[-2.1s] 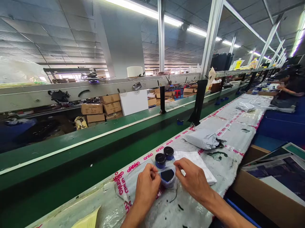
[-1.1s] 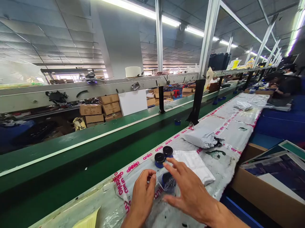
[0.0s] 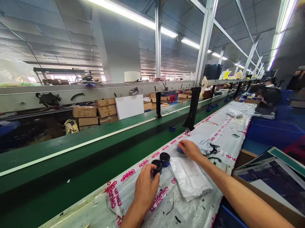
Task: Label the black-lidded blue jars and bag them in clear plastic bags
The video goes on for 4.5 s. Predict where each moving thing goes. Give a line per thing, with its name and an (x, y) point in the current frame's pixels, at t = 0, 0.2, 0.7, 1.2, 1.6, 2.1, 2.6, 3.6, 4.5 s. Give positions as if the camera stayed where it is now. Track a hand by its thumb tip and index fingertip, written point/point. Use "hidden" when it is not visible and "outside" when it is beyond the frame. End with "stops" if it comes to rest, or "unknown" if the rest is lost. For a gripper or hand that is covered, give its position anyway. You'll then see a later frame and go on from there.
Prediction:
black-lidded blue jar: (156, 167) (158, 166) (158, 176) (157, 193) stops
clear plastic bag: hidden hidden hidden (187, 184) (178, 208) (171, 207) (160, 187) (150, 182) (149, 163)
left hand: (156, 173)/(157, 168) (161, 172)/(156, 155) (161, 184)/(156, 161) (162, 202)/(161, 193) (189, 216)/(178, 215) (156, 217)/(161, 216) (141, 201)/(145, 196) (156, 193)/(148, 199) (140, 172)/(140, 174)
right hand: (177, 142)/(180, 142) (182, 144)/(182, 142) (192, 190)/(188, 194) (187, 187)/(192, 194) (175, 206)/(180, 209) (184, 201)/(174, 199) (179, 176)/(177, 175) (161, 176)/(155, 175) (158, 164)/(157, 166)

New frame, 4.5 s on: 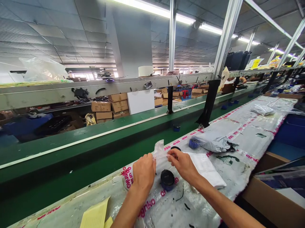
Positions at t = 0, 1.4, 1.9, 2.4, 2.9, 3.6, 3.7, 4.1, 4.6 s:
black-lidded blue jar: (167, 180) (168, 181) (167, 178) (166, 171) (163, 168) (207, 150) stops
clear plastic bag: (161, 154) (168, 180) (167, 176) (165, 172) (162, 168) (207, 148) stops
clear plastic bag: hidden hidden hidden hidden hidden (161, 195) (162, 192) (164, 197) (167, 181)
left hand: (152, 160)/(152, 163) (156, 188)/(160, 184) (158, 176)/(158, 184) (154, 170)/(156, 176) (157, 167)/(157, 177) (164, 169)/(162, 183) (164, 170)/(162, 183) (164, 172)/(162, 184) (160, 168)/(160, 168)
right hand: (169, 155)/(168, 157) (181, 189)/(179, 192) (175, 176)/(174, 179) (174, 162)/(171, 164) (164, 172)/(161, 173) (209, 143)/(208, 146) (206, 143)/(207, 146) (203, 143)/(203, 143) (170, 165)/(168, 169)

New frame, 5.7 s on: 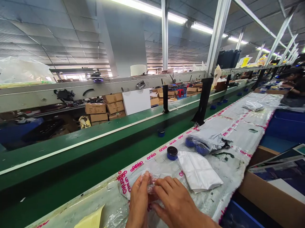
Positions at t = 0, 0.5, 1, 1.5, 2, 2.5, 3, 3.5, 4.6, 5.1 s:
black-lidded blue jar: (172, 153) (172, 153) (172, 153) (172, 153) (172, 153) (172, 153) (171, 152) (168, 150) (176, 144) (178, 143)
black-lidded blue jar: (161, 133) (161, 133) (161, 133) (161, 133) (161, 133) (161, 133) (161, 133) (161, 133) (161, 133) (144, 134)
clear plastic bag: (155, 181) (155, 175) (164, 201) (165, 167) (167, 137) (172, 145) (172, 151) (169, 150) (175, 142) (179, 141)
left hand: (151, 172)/(152, 177) (154, 174)/(155, 173) (161, 179)/(159, 188) (154, 170)/(157, 173) (160, 140)/(161, 136) (163, 152)/(166, 153) (165, 158)/(168, 159) (160, 149)/(163, 149) (147, 141)/(147, 140) (151, 138)/(148, 133)
right hand: (154, 201)/(153, 192) (160, 183)/(158, 189) (159, 189)/(165, 186) (172, 157)/(173, 162) (175, 139)/(174, 140) (180, 149)/(180, 152) (179, 154)/(177, 158) (176, 140)/(174, 142) (177, 138)/(176, 140) (184, 145)/(183, 143)

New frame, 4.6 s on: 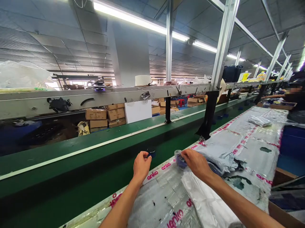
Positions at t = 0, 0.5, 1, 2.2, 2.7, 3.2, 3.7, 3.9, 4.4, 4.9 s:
black-lidded blue jar: (181, 161) (184, 161) (187, 166) stops
black-lidded blue jar: (151, 153) (149, 151) (134, 195) outside outside stops
clear plastic bag: (180, 159) (185, 159) (188, 164) stops
left hand: (149, 157)/(149, 155) (153, 152)/(150, 147) (138, 200)/(131, 187) outside outside outside outside outside outside outside
right hand: (183, 155)/(182, 158) (192, 166)/(191, 163) (168, 219)/(163, 206) outside/(111, 216) outside/(126, 218) outside outside outside outside outside

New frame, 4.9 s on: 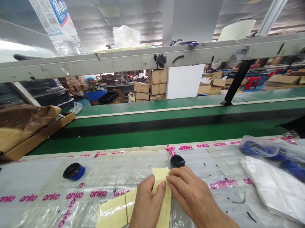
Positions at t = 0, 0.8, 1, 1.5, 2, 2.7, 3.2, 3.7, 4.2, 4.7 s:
yellow label sheet: (163, 195) (164, 198) (164, 197) (164, 198) (164, 199) (165, 202) (167, 203) (167, 207) (166, 206) (165, 204)
left hand: (166, 180)/(165, 189) (169, 182)/(167, 192) (167, 180)/(168, 189) (168, 180)/(171, 184) (167, 181)/(170, 188) unknown
right hand: (174, 181)/(167, 181) (176, 181)/(169, 179) (176, 182)/(166, 175) (175, 183)/(167, 180) (175, 184)/(168, 184) (176, 186)/(172, 191) (177, 190)/(176, 196) (178, 193)/(176, 198) (181, 196)/(177, 201) (181, 192)/(177, 198)

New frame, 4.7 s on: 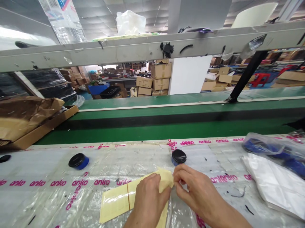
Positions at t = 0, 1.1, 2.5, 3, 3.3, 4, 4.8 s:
yellow label sheet: (165, 193) (163, 198) (164, 202) (133, 187) (137, 180) stops
left hand: (166, 187)/(161, 192) (172, 188)/(169, 188) (170, 190)/(165, 188) (144, 173)/(143, 152) (163, 180)/(164, 172) (160, 173)/(162, 182) (164, 177)/(165, 186)
right hand: (182, 184)/(178, 189) (176, 188)/(170, 187) (175, 184)/(175, 192) (172, 163)/(172, 168) (165, 166)/(167, 172) (164, 164)/(163, 176) (165, 172)/(163, 177)

